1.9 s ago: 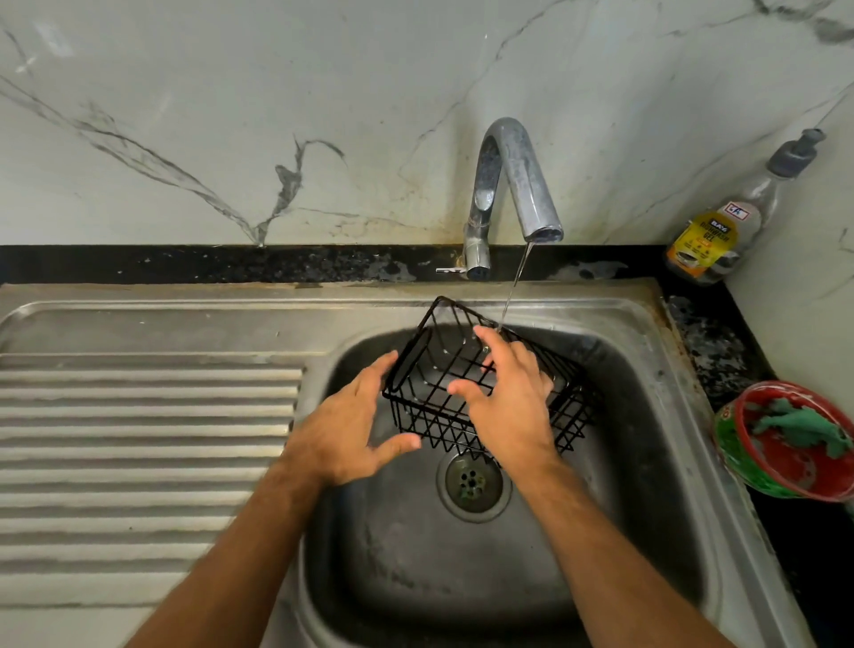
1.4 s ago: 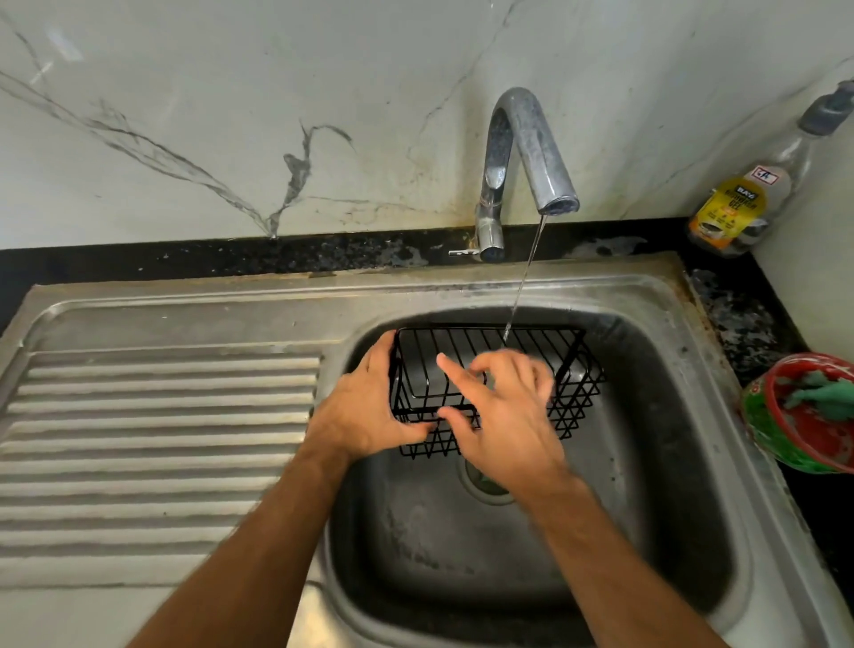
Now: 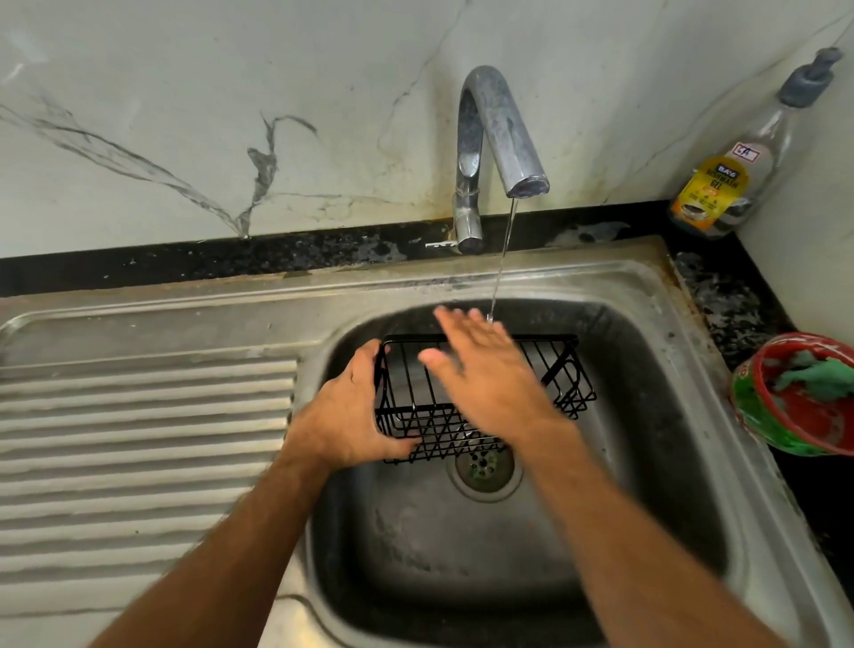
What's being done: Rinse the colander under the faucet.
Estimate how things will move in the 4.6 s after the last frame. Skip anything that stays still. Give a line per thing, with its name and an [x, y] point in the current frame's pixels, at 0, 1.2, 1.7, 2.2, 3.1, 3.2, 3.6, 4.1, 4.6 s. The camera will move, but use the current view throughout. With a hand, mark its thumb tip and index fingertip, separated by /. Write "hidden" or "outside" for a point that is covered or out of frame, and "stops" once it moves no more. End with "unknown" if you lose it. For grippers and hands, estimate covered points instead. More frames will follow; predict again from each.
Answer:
black wire basket: [480, 395] [486, 360] [521, 351] [492, 356] [497, 366] [496, 366] [485, 378] [479, 369] [464, 375]
left hand: [418, 443]/[382, 337] [423, 431]/[403, 341] [504, 386]/[467, 301] [476, 385]/[432, 331] [486, 423]/[439, 339] [487, 425]/[438, 335] [478, 429]/[432, 360] [457, 430]/[395, 321] [429, 432]/[397, 328]
right hand: [440, 346]/[450, 308] [456, 340]/[497, 306] [468, 372]/[504, 279] [424, 353]/[445, 285] [411, 366]/[426, 302] [412, 378]/[413, 318] [493, 321]/[509, 260] [470, 320]/[476, 293] [460, 338]/[474, 289]

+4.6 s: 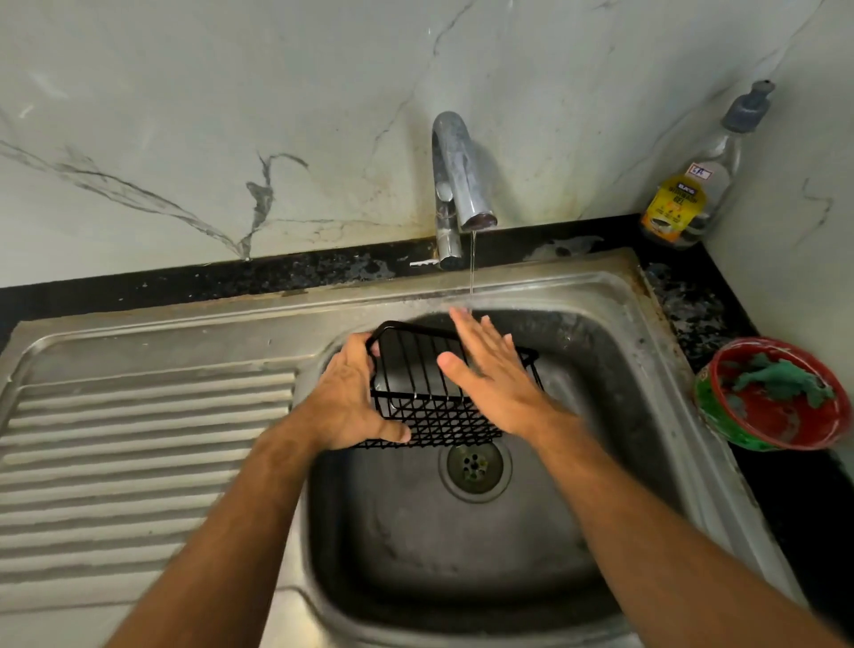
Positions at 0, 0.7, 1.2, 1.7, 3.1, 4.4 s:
black wire basket: [447, 385] [436, 404] [439, 401] [448, 385] [449, 373] [458, 377]
left hand: [414, 438]/[386, 342] [405, 444]/[357, 382] [378, 390]/[374, 385] [371, 397]/[380, 393] [371, 394]/[391, 397] [376, 396]/[398, 409]
right hand: [439, 351]/[455, 305] [485, 382]/[527, 332] [493, 379]/[531, 319] [473, 350]/[534, 288] [383, 388]/[413, 318] [380, 414]/[373, 385]

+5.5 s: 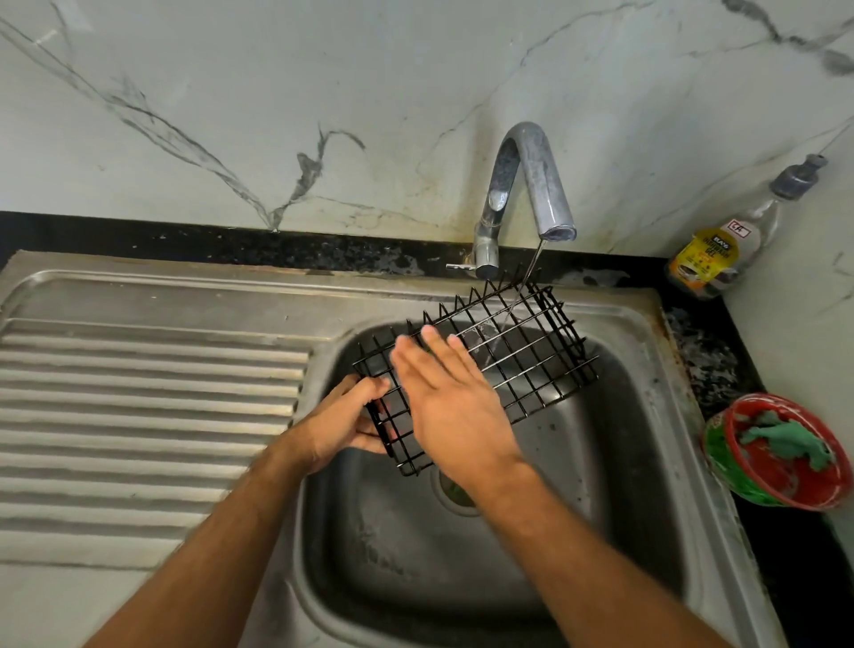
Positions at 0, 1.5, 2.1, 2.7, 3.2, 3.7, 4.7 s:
black wire basket: [475, 371] [479, 385] [513, 362] [472, 369] [473, 372] [472, 361] [499, 359]
left hand: [394, 383]/[403, 394] [414, 378]/[402, 382] [441, 353]/[426, 358] [393, 330]/[374, 309] [524, 395]/[527, 355] [556, 365]/[568, 317] [452, 308]/[406, 309]
right hand: [415, 400]/[400, 352] [490, 338]/[525, 296] [451, 374]/[452, 334] [520, 368]/[559, 348] [529, 373]/[553, 371] [554, 374]/[551, 374] [585, 368]/[596, 363]

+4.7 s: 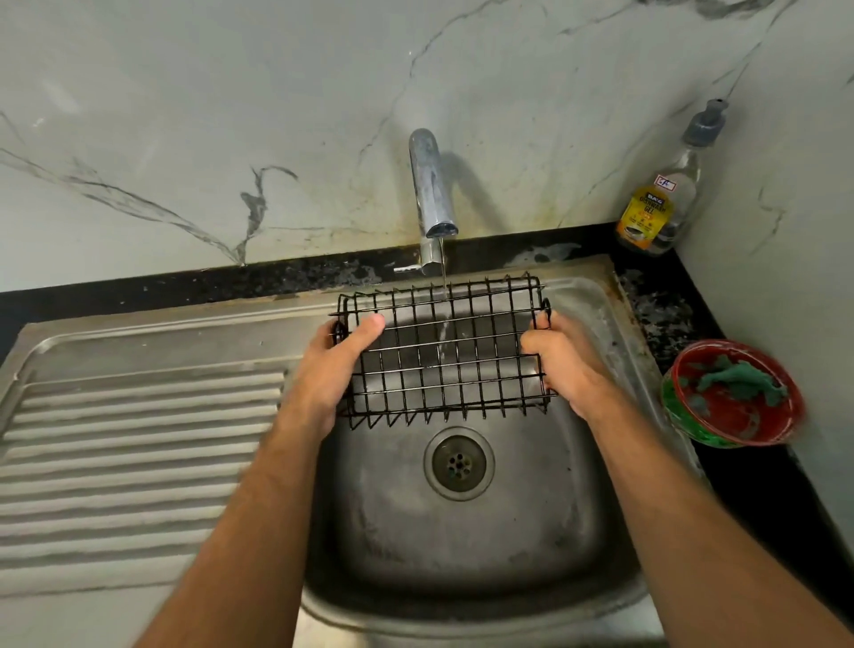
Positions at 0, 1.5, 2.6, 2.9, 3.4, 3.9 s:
black wire basket: [443, 350] [415, 339] [433, 346] [436, 375] [451, 378] [435, 372]
left hand: [385, 311]/[359, 318] [326, 346]/[328, 365] [384, 395]/[367, 383] [439, 350]/[391, 297] [448, 337]/[406, 292] [453, 346]/[378, 288]
right hand: [522, 345]/[534, 338] [415, 381]/[407, 362] [451, 318]/[437, 257] [454, 364]/[428, 287] [406, 324]/[393, 280] [398, 292]/[414, 246]

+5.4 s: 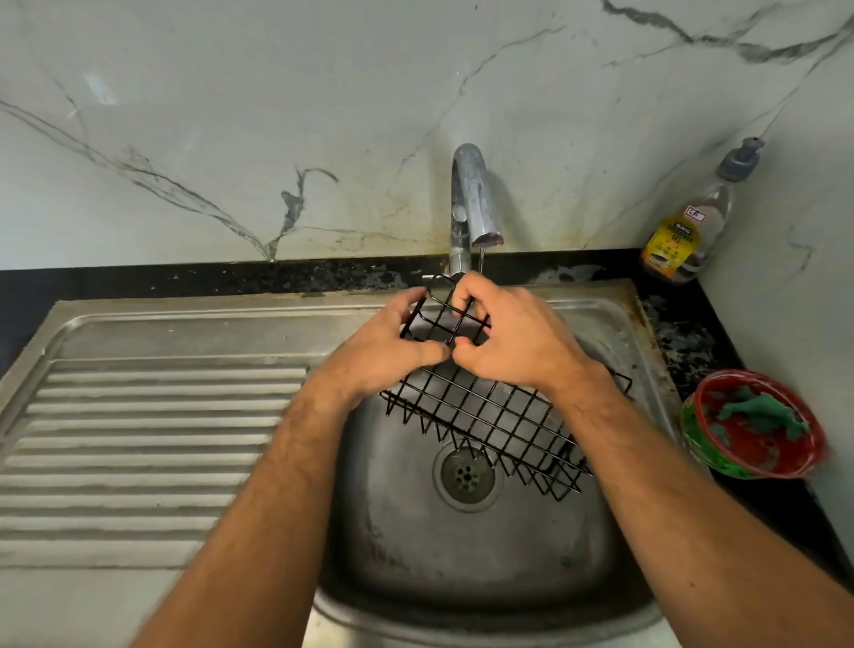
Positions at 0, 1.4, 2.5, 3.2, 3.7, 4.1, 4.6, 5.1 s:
black wire basket: [500, 390] [471, 342] [472, 351] [457, 342] [446, 338] [456, 331] [444, 334] [444, 307]
left hand: [453, 358]/[418, 287] [424, 355]/[348, 309] [426, 358]/[350, 312] [414, 372]/[360, 350] [400, 365]/[334, 339] [416, 352]/[351, 334] [392, 359]/[342, 343] [410, 362]/[348, 345]
right hand: [455, 343]/[454, 310] [450, 331]/[449, 312] [429, 352]/[420, 317] [426, 368]/[419, 353] [450, 343]/[457, 313] [398, 369]/[392, 323] [428, 395]/[417, 375] [423, 311]/[479, 250]

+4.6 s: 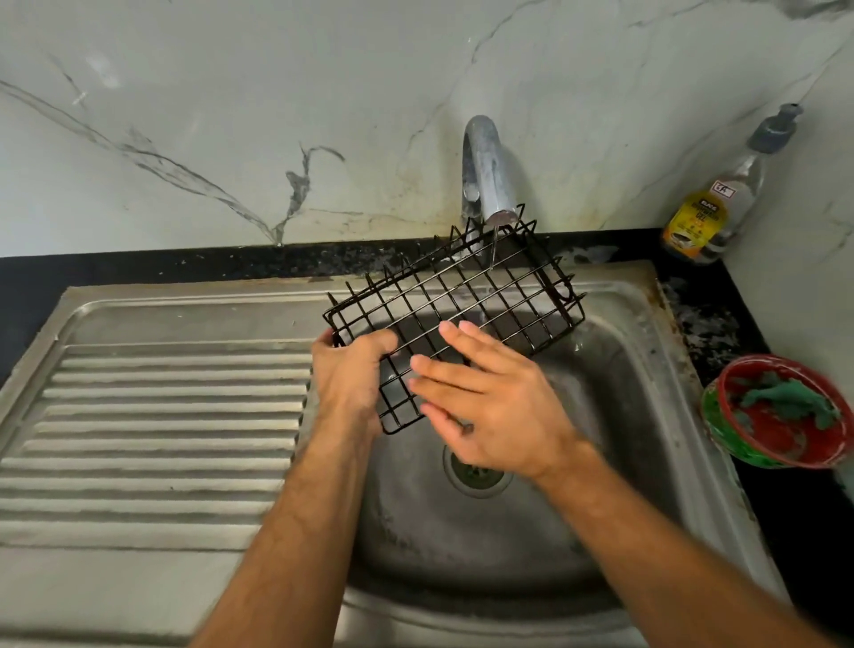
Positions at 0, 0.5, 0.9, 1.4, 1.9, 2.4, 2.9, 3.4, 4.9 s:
black wire basket: [455, 318] [455, 290] [439, 323] [449, 344] [481, 320] [483, 359] [470, 338] [461, 312] [491, 326]
left hand: [401, 343]/[350, 328] [420, 347]/[356, 330] [401, 364]/[345, 334] [388, 375]/[358, 340] [415, 296]/[403, 284] [441, 315]/[445, 283] [423, 346]/[414, 313] [393, 371]/[384, 354] [414, 391]/[414, 382]
right hand: [438, 381]/[428, 360] [433, 294]/[492, 230] [492, 290]/[525, 220] [507, 305]/[532, 267] [514, 301]/[525, 242] [485, 357]/[459, 284] [458, 296]/[474, 233] [456, 346]/[506, 287] [467, 333]/[465, 321]

